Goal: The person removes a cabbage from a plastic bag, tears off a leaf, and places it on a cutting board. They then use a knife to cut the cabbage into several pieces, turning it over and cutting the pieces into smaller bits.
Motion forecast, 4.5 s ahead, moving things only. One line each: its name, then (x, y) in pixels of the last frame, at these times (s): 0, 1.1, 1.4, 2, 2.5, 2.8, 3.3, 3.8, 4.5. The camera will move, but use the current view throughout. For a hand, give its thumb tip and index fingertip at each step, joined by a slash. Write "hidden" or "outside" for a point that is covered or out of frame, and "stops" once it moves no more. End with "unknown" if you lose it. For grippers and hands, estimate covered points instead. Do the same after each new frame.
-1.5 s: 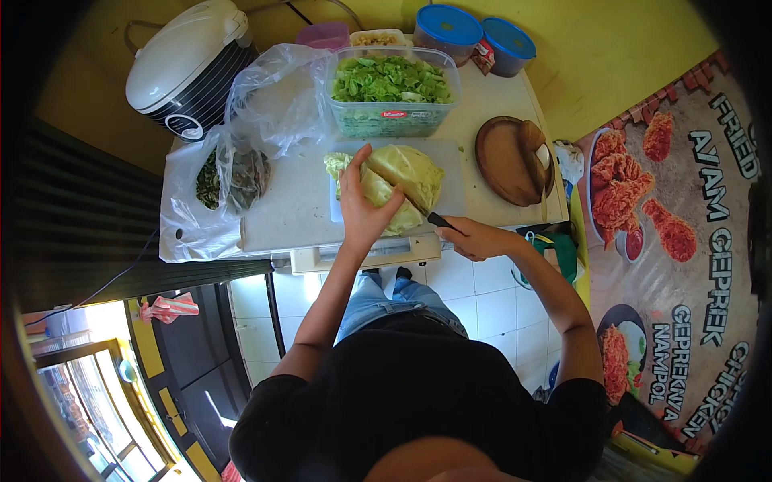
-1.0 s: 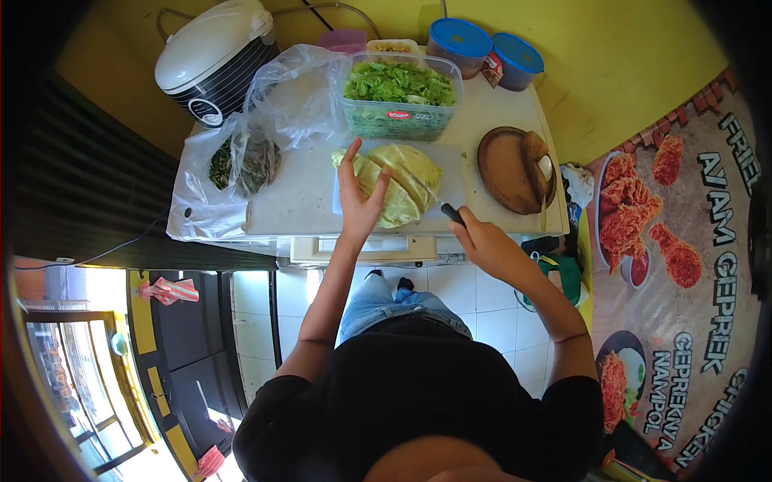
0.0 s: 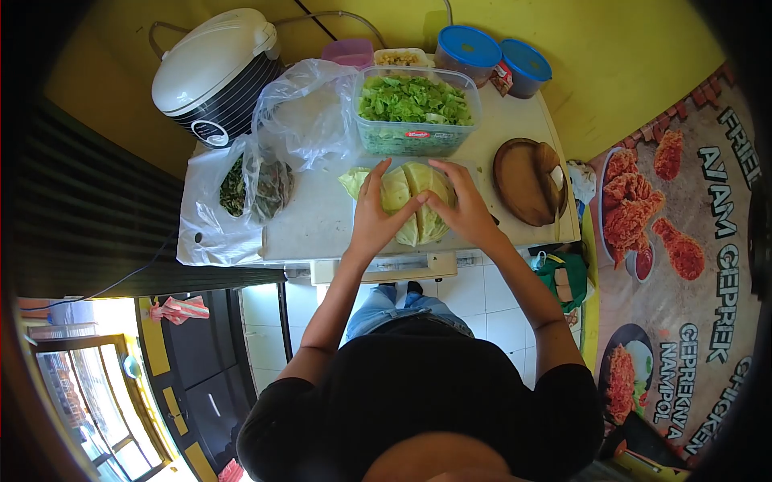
pale green cabbage half: (396, 202) (391, 201) (396, 202) (383, 196) (397, 218) (386, 224) (377, 206) (369, 201) (347, 211)
pale green cabbage half: (428, 200) (426, 196) (424, 197) (416, 189) (429, 221) (419, 220) (422, 201) (425, 201) (433, 221)
left hand: (424, 207)/(387, 160) (408, 216)/(389, 167) (417, 214)/(384, 161) (404, 224)/(371, 159) (414, 242)/(388, 176) (413, 245)/(388, 196) (397, 226)/(383, 182) (369, 216)/(367, 174) (338, 216)/(323, 200)
right hand: (429, 193)/(436, 163) (420, 200)/(425, 165) (416, 196)/(423, 161) (408, 212)/(414, 163) (414, 246)/(414, 202) (409, 250)/(403, 189) (416, 226)/(407, 184) (430, 211)/(417, 177) (428, 238)/(451, 202)

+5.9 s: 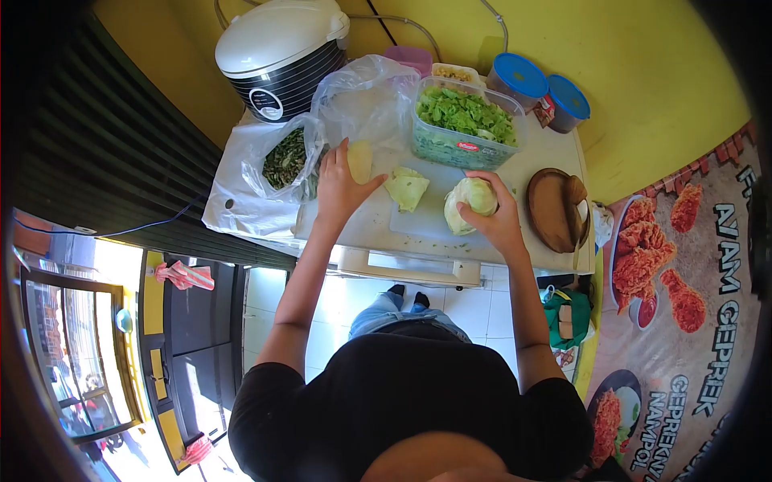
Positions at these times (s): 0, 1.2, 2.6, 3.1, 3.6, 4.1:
pale green cabbage half: (353, 163) (377, 91) (376, 104) stops
pale green cabbage half: (469, 205) (460, 189) (392, 186) (365, 166) stops
loose cabbage leaf: (407, 188) (407, 188) hidden (415, 192) (437, 189) (445, 200)
left hand: (373, 173)/(348, 135) (377, 112)/(385, 70) (411, 212)/(373, 149) (380, 192)/(362, 139) (382, 189)/(371, 151) (447, 240)/(447, 213)
right hand: (460, 207)/(469, 177) (446, 186)/(454, 159) (400, 171)/(395, 145) (424, 198)/(427, 182) (454, 205)/(455, 193) (467, 208)/(466, 205)

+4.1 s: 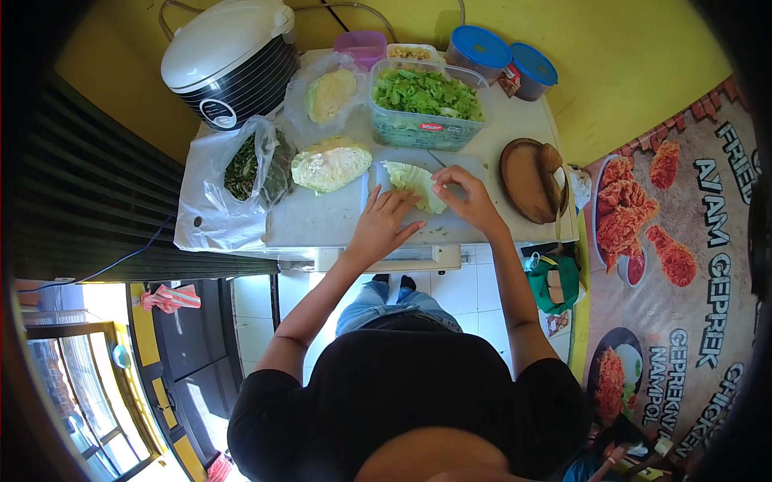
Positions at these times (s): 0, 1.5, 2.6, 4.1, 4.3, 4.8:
black-handled kitchen knife: (461, 182) (438, 199) (431, 214) (450, 191) (456, 204) (480, 213)
left hand: (422, 226)/(418, 199) (408, 210)/(407, 191) (408, 208)/(407, 189) (429, 215)/(432, 198) stops
right hand: (438, 191)/(437, 188) (441, 223)/(439, 193) (435, 249)/(437, 214) (450, 214)/(449, 183) (457, 232)/(457, 200) (481, 241)/(481, 212)

